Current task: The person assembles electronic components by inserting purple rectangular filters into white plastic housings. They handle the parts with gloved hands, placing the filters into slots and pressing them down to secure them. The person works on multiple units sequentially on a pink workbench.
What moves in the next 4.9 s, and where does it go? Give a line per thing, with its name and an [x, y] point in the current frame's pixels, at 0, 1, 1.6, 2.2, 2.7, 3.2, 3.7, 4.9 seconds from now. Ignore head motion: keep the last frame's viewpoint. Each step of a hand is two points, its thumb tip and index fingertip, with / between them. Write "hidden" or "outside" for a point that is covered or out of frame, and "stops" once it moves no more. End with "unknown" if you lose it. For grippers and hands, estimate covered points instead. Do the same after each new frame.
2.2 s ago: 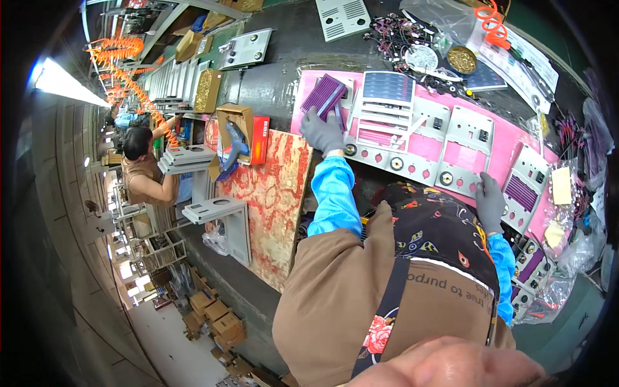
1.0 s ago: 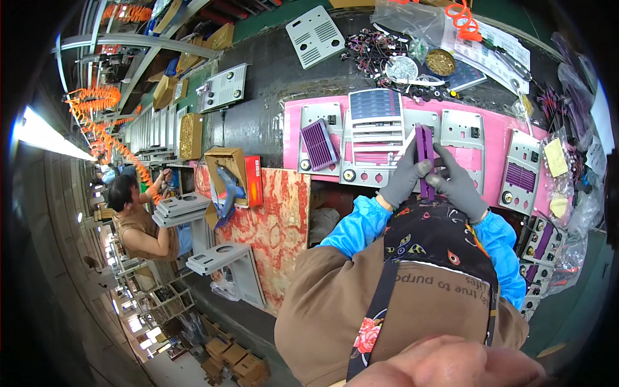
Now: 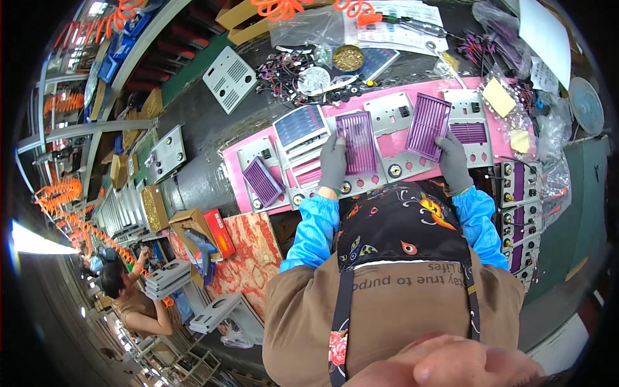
purple slatted grille: [427, 127] [476, 149] [424, 121] [402, 127] [406, 132] [401, 135] [406, 145] [419, 152]
purple slatted grille: [356, 143] [337, 141] stops
light gray housing panel with knob: [397, 136] [406, 136] [355, 136] [396, 127] [404, 127] [399, 132] [404, 139] [409, 146]
left hand: [340, 138]/[338, 132] [374, 109]/[365, 102] [319, 133]/[322, 131] [363, 118]/[365, 117] [377, 118]/[372, 117] [374, 126]/[363, 119] [384, 161]/[366, 135] [415, 178]/[406, 131]
right hand: [438, 138]/[430, 127] [486, 166]/[484, 150] [423, 143]/[422, 123] [426, 120]/[427, 115] [429, 129]/[429, 123] [423, 134]/[424, 121] [427, 144]/[429, 130] [429, 171]/[435, 159]

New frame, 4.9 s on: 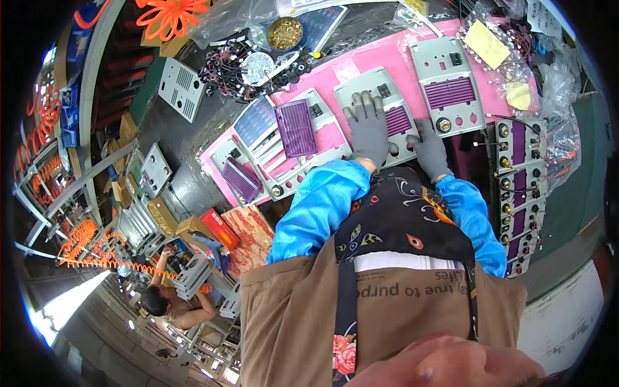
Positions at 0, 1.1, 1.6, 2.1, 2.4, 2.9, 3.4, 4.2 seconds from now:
purple slatted grille: [392, 122] [379, 125] [384, 124] [404, 115] [418, 109] [406, 115] [413, 115] [413, 115]
purple slatted grille: [295, 129] [295, 129] [295, 129] [295, 129] [295, 129] [296, 127] [343, 127] [364, 122]
light gray housing panel with knob: [380, 116] [376, 118] [380, 116] [400, 108] [413, 102] [408, 105] stops
left hand: [394, 148]/[375, 98] [364, 154]/[351, 108] [368, 141]/[352, 99] [389, 136]/[382, 109] [404, 125]/[395, 101] [306, 141]/[286, 143] [316, 147]/[307, 133] [338, 169]/[340, 157]
right hand: [408, 139]/[416, 122] [383, 143]/[387, 132] [384, 139]/[391, 135] [434, 116]/[430, 102] [445, 102]/[438, 90] [412, 107]/[407, 90] [363, 108]/[358, 100] [387, 118]/[387, 91]

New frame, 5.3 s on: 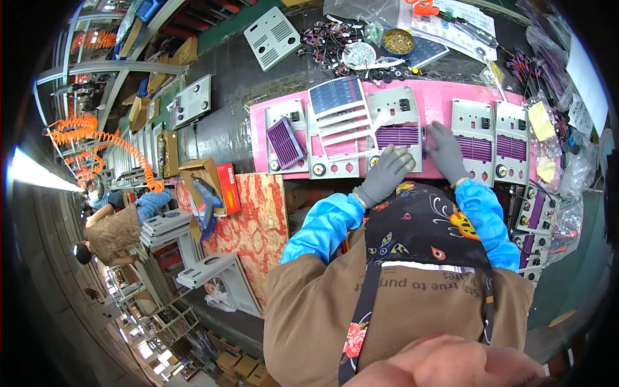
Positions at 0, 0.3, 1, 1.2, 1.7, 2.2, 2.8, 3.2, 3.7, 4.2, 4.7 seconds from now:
purple slatted grille: [398, 136] [401, 137] [399, 140] [401, 141] [404, 143] [407, 145] [405, 145] [401, 144] stops
left hand: [404, 174]/[413, 162] [409, 179]/[416, 169] [359, 143]/[354, 135] [381, 160]/[379, 149] [394, 163]/[396, 119] [393, 165]/[396, 121] [386, 162]/[395, 121] [377, 161]/[383, 121] [377, 153]/[383, 120] [332, 135]/[318, 128] [334, 127]/[333, 130]
right hand: [427, 147]/[428, 124] [424, 147]/[430, 129] [422, 155]/[430, 134] [423, 156]/[430, 134] [424, 158]/[430, 136] [415, 166]/[430, 155] [415, 163]/[428, 149] [395, 163]/[405, 160] [394, 162]/[405, 161] [397, 149]/[405, 138] [390, 146]/[391, 142]

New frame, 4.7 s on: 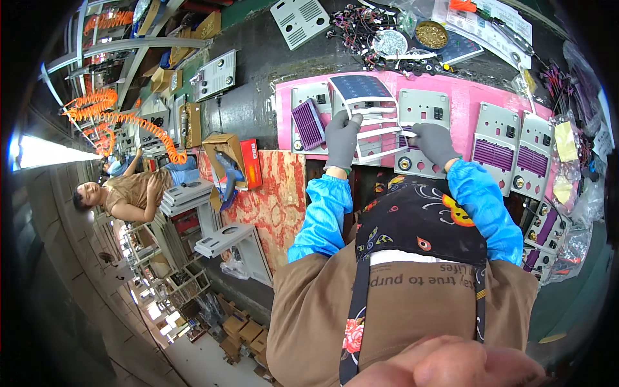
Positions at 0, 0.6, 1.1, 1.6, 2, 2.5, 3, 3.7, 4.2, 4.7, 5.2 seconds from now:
purple slatted grille: [414, 138] [414, 138] [414, 138] [429, 134] [429, 133] [438, 124] stops
purple slatted grille: [308, 124] [308, 124] [308, 124] [308, 124] [308, 124] [308, 124] [308, 124] [293, 118] [279, 117] [278, 123] [278, 123]
purple slatted grille: hidden hidden hidden hidden hidden hidden hidden [316, 123] [320, 122] [369, 106] [424, 115]
light gray housing panel with knob: [423, 133] [423, 133] [423, 133] [429, 128] [431, 127] [438, 118] stops
blue and white sticker sheet: [370, 114] [397, 92] [433, 96] [470, 66] [474, 43] [484, 48] [487, 54] [477, 53] stops
left hand: [360, 117]/[358, 119] [414, 111]/[411, 110] [397, 133]/[389, 120] [405, 136]/[401, 130] [404, 134]/[401, 128] [415, 132]/[412, 126] [342, 137]/[329, 127] [309, 128]/[294, 121] [297, 128]/[277, 120] [351, 144]/[347, 127] [364, 163]/[374, 139]
right hand: [414, 140]/[415, 136] [429, 118]/[427, 111] [428, 114]/[422, 111] [467, 64]/[459, 59] [473, 50]/[475, 40] [483, 60]/[485, 52] [498, 53]/[500, 44] [344, 132]/[349, 117] [335, 127]/[346, 125] [394, 115]/[392, 111] [409, 133]/[412, 132]

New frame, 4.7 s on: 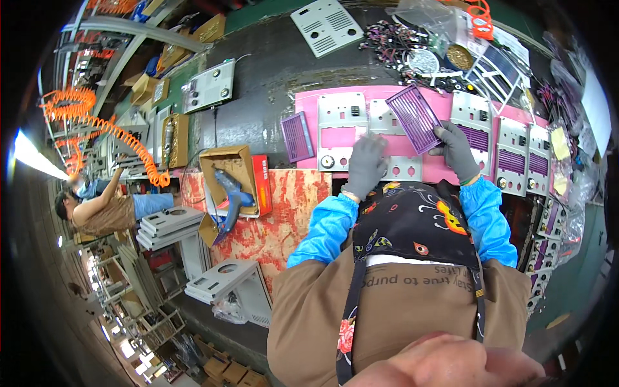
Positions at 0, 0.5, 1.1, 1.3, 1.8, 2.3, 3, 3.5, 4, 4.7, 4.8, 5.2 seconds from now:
purple slatted grille: [297, 136] [297, 136] [297, 136] [297, 136] [297, 136] [297, 136] [297, 136] [297, 136] [297, 136] [278, 127] [294, 128] [348, 118]
purple slatted grille: [415, 119] [463, 130] [406, 136] [403, 131] [406, 132] [412, 136] [413, 143] [407, 140] [408, 141] [420, 142] stops
light gray housing panel with knob: [396, 140] [395, 139] [401, 133] [401, 128] [402, 129] [402, 133] [402, 140] [403, 137] [408, 137] [419, 137] stops
left hand: [388, 160]/[385, 142] [401, 180]/[414, 154] [411, 174]/[425, 151] [413, 166]/[424, 148] [398, 148]/[395, 135] [412, 163]/[399, 121] [408, 167]/[401, 121] [393, 150]/[396, 115] [362, 151]/[349, 132] [291, 137]/[290, 130] [308, 145]/[307, 129] [329, 144]/[326, 134]
right hand: [438, 129]/[431, 126] [447, 147]/[446, 147] [443, 131]/[440, 124] [426, 129]/[428, 117] [428, 132]/[428, 118] [427, 144]/[428, 125] [424, 162]/[430, 137] [425, 155]/[431, 128] [432, 153]/[438, 126] [388, 152]/[385, 131] [368, 153]/[366, 135] [365, 139]/[361, 133]

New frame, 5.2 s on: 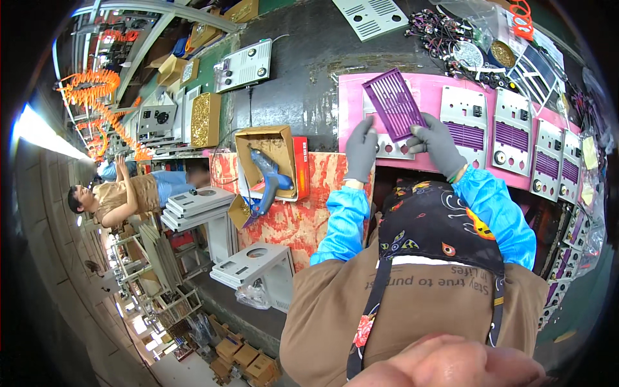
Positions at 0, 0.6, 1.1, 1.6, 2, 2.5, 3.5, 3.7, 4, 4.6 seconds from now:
purple slatted grille: [395, 104] [440, 109] [391, 121] [391, 121] [394, 130] [394, 114] [397, 120] [397, 121] [398, 122] [400, 129]
light gray housing panel with knob: [391, 120] [363, 117] [378, 115] [391, 117] [395, 124] [393, 109] [391, 116] [391, 117] [390, 116] [391, 123]
left hand: [374, 130]/[370, 120] [346, 137]/[347, 141] [354, 132]/[348, 127] [369, 130]/[363, 122] [372, 137]/[365, 126] [374, 127]/[366, 117] [397, 135]/[382, 94] [396, 145]/[384, 97] [392, 145]/[378, 97] [396, 151]/[381, 103]
right hand: [413, 127]/[408, 121] [452, 121]/[456, 110] [414, 111]/[419, 100] [414, 129]/[422, 112] [417, 139]/[425, 122] [419, 124]/[422, 106] [420, 133]/[421, 113] [420, 135]/[422, 111] [416, 140]/[417, 103] [419, 144]/[418, 109]

